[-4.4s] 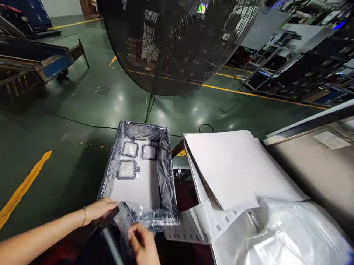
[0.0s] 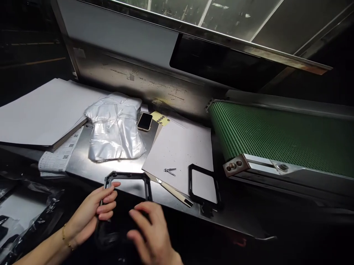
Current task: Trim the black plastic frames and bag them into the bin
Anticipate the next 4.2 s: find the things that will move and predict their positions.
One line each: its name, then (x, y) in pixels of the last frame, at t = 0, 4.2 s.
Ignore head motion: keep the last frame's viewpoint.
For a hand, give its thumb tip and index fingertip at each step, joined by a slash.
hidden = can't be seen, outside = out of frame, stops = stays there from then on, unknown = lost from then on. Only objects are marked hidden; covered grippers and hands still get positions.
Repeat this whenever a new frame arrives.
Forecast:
black plastic frame: (124, 208) (116, 206)
left hand: (117, 186)/(121, 182) (110, 175)/(116, 178)

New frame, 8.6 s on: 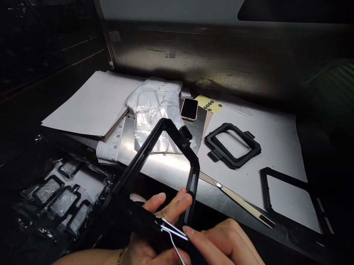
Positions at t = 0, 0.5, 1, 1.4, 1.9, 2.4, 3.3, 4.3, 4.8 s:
black plastic frame: (152, 188) (154, 187) (147, 188) (158, 183) (131, 191) (94, 189) hidden (72, 243) (53, 254)
clear plastic bag: hidden hidden hidden hidden hidden (153, 129) (164, 192) (58, 208) (75, 204)
metal nail clipper: hidden hidden (230, 218) (224, 176) stops
left hand: (177, 256)/(159, 199) (177, 247)/(163, 200) (165, 226)/(162, 200) (151, 210)/(165, 200) (116, 176)/(120, 174) (107, 179)/(107, 176) unknown

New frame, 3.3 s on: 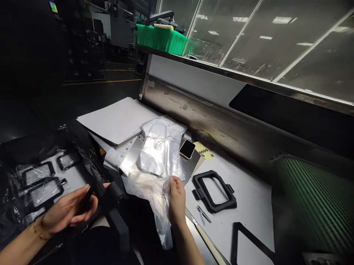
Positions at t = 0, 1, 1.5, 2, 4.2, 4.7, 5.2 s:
black plastic frame: hidden (70, 215) (55, 217) (55, 212) hidden hidden hidden
clear plastic bag: (154, 200) (81, 180) (81, 186) (68, 196) hidden hidden hidden
right hand: (170, 177)/(165, 176) (76, 166)/(79, 166) (102, 190)/(96, 192) (65, 202)/(68, 211) (127, 200)/(128, 206) (217, 203)/(220, 200) (214, 208)/(213, 201)

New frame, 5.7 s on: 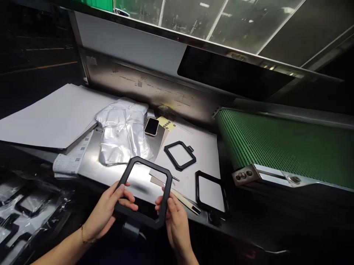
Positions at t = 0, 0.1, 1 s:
black plastic frame: (143, 192) (146, 195) (127, 194)
left hand: (126, 184)/(130, 185) (128, 185)/(132, 187) (124, 227)/(137, 206)
right hand: (170, 197)/(164, 189) (169, 198)/(162, 198) (175, 182)/(177, 176)

